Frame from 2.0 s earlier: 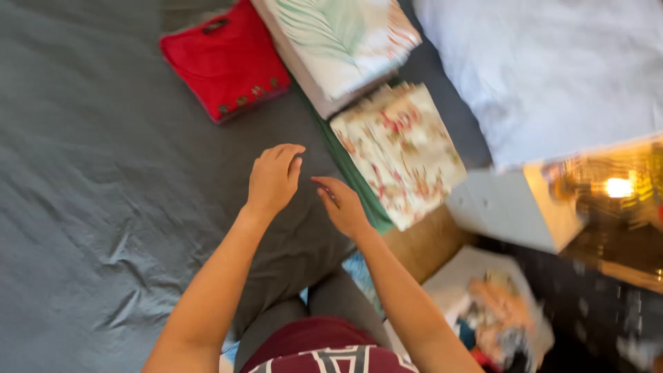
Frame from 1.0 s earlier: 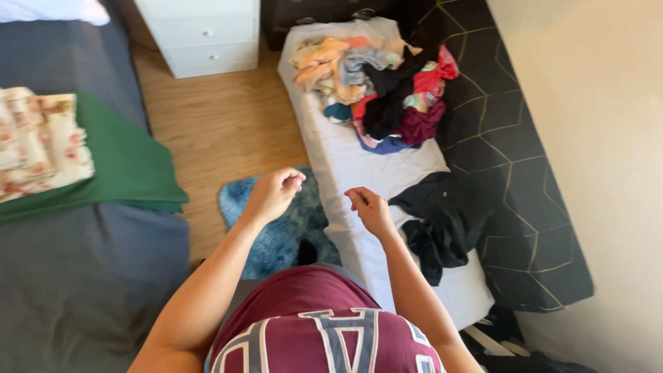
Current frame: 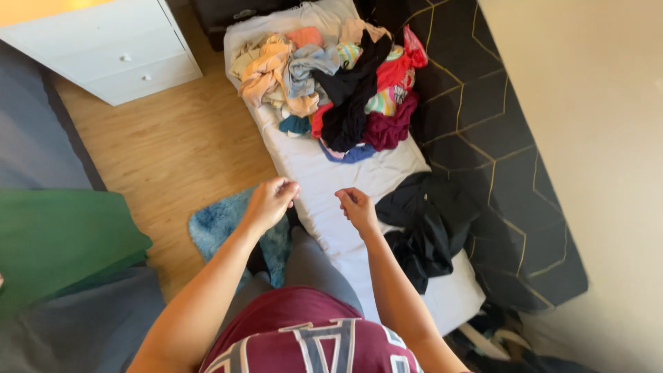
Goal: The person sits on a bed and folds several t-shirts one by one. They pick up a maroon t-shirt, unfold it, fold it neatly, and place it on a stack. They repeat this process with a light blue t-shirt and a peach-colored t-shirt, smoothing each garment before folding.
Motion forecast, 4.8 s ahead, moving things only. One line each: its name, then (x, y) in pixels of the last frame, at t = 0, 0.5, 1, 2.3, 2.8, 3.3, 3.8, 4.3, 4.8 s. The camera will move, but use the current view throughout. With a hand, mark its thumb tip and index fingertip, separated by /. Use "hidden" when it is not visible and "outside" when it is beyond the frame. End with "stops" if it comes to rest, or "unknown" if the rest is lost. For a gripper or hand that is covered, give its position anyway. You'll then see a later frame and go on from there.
maroon t-shirt: (388, 126) (388, 126) (388, 126) (271, 224) (262, 237) (292, 209) (244, 244) (154, 259) (254, 208)
left hand: (298, 187)/(298, 193) (313, 139)/(316, 143) (289, 140)/(293, 144) (272, 254)/(267, 249) (263, 288)/(228, 223) (294, 267)/(296, 250) (179, 269)/(176, 247) (179, 259)/(162, 243) (230, 274)/(226, 271)
right hand: (340, 194)/(337, 196) (336, 131)/(337, 132) (344, 123)/(355, 110) (277, 189)/(266, 187) (274, 230)/(264, 229) (281, 222)/(273, 222) (275, 254)/(261, 238) (291, 207)/(279, 193) (260, 202)/(243, 211)

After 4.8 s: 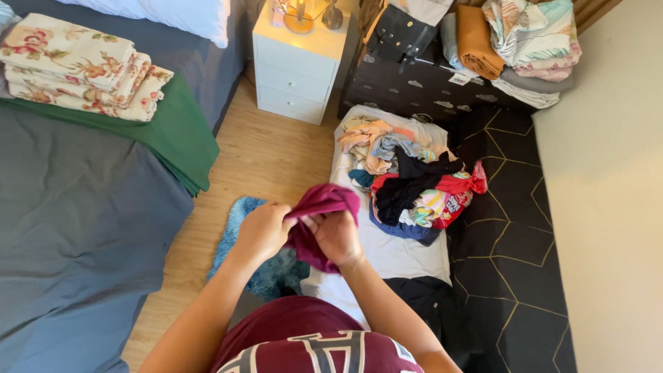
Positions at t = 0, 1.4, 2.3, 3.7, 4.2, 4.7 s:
maroon t-shirt: (321, 212) (324, 196) (300, 236) (303, 231) (312, 197) (308, 205)
left hand: (292, 220)/(288, 220) (299, 225)/(299, 210) (317, 254)/(292, 189) (296, 224)/(297, 222) (264, 212)/(262, 184) (228, 174)/(224, 159)
right hand: (337, 198)/(325, 195) (304, 218)/(303, 210) (308, 223)/(302, 211) (321, 226)/(304, 219) (329, 195)/(310, 194) (355, 194)/(345, 194)

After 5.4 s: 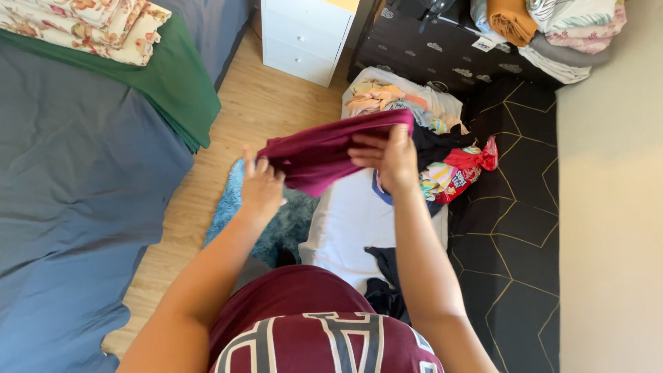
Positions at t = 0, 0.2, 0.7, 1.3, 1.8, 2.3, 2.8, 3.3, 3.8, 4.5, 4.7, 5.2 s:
maroon t-shirt: (326, 151) (328, 160) (307, 172) (134, 193) (113, 210) outside (53, 217) (73, 219) (111, 269) (117, 236) (111, 232) (91, 170)
left hand: (282, 198)/(277, 174) (268, 182)/(264, 175) (240, 166)/(241, 164) (102, 119)/(106, 112) (39, 164)/(51, 164) (12, 229)/outside outside (91, 224)/(87, 222) (108, 203)/(126, 193) (116, 217)/(114, 211) (51, 199)/(44, 199) (8, 193)/outside
right hand: (405, 116)/(378, 125) (419, 142)/(391, 162) (384, 157)/(383, 151) (175, 222)/(178, 213) (197, 155)/(188, 170) (180, 175)/(193, 170) (146, 163)/(143, 177) (29, 231)/(31, 200) (94, 256)/(108, 211) (131, 176)/(132, 175) (153, 175)/(160, 175) (178, 166)/(170, 131)

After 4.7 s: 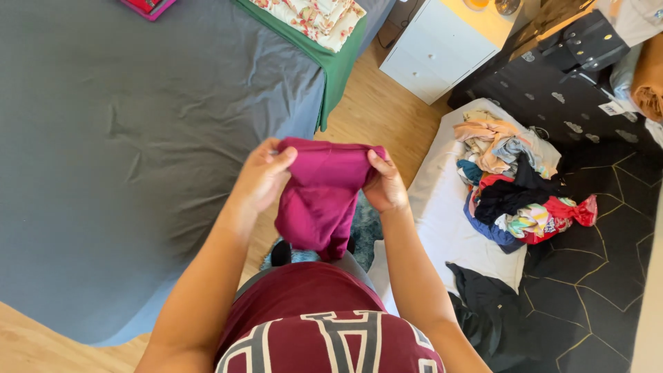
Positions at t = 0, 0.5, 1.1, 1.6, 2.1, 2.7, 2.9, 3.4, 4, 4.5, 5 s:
maroon t-shirt: (323, 192) (341, 137) (317, 179) (329, 185) (357, 164) (316, 165) (313, 150) (328, 131) (388, 153) (370, 148) outside
left hand: (296, 152)/(288, 150) (289, 139)/(284, 106) (341, 169)/(324, 149) (297, 165)/(289, 159) (300, 167)/(291, 175) (276, 135)/(274, 111) (256, 104)/(250, 83) (287, 110)/(281, 83) (327, 123)/(329, 104) (289, 141)/(294, 137) outside
right hand: (367, 154)/(373, 155) (393, 151)/(404, 121) (335, 159)/(345, 150) (327, 168)/(328, 135) (362, 155)/(374, 149) (389, 161)/(405, 149) (399, 147)/(414, 142) (460, 119)/(476, 120) (503, 116)/(519, 117) (465, 106)/(482, 99) outside

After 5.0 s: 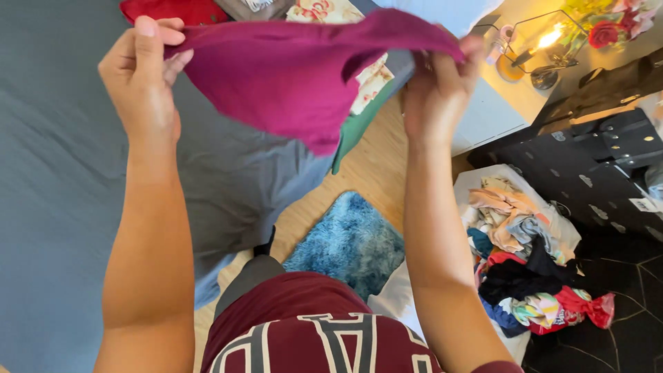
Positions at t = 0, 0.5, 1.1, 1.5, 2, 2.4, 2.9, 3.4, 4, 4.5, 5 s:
maroon t-shirt: (295, 78) (236, 116) (225, 149) (243, 146) (257, 151) (242, 138) outside (243, 117) (249, 123) (244, 125) (239, 130)
left hand: (145, 24)/(177, 42) (170, 168)/(187, 165) (159, 150)/(165, 150) (183, 138)/(182, 136) (196, 130)/(192, 134) (175, 98)/(174, 106) outside (189, 164)/(184, 168) (199, 156)/(197, 153) (263, 126)/(257, 129) (269, 163)/(264, 158)
right hand: (438, 47)/(455, 58) (297, 190)/(298, 183) (281, 148)/(283, 148) (286, 113)/(297, 107) (322, 131)/(328, 133) (315, 109)/(321, 112) outside (316, 163)/(318, 164) (302, 135)/(307, 136) (293, 117)/(297, 114) (305, 157)/(298, 153)

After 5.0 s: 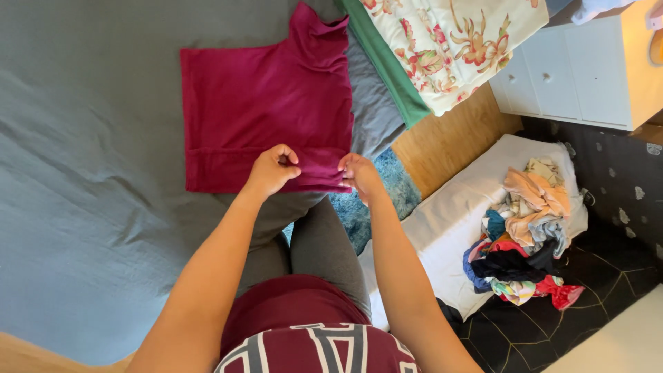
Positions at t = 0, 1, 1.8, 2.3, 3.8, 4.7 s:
maroon t-shirt: (269, 116) (273, 110) (271, 119) (278, 124) (289, 156) (280, 155)
left hand: (301, 172)/(297, 163) (299, 160)/(299, 149) (285, 146)/(283, 139) (268, 118)/(252, 89) (217, 156)/(225, 155) (308, 141)/(310, 126)
right hand: (347, 174)/(339, 166) (335, 171)/(340, 144) (356, 131)/(360, 117) (372, 124)/(371, 135) (364, 178)/(358, 170) (354, 137)/(357, 120)

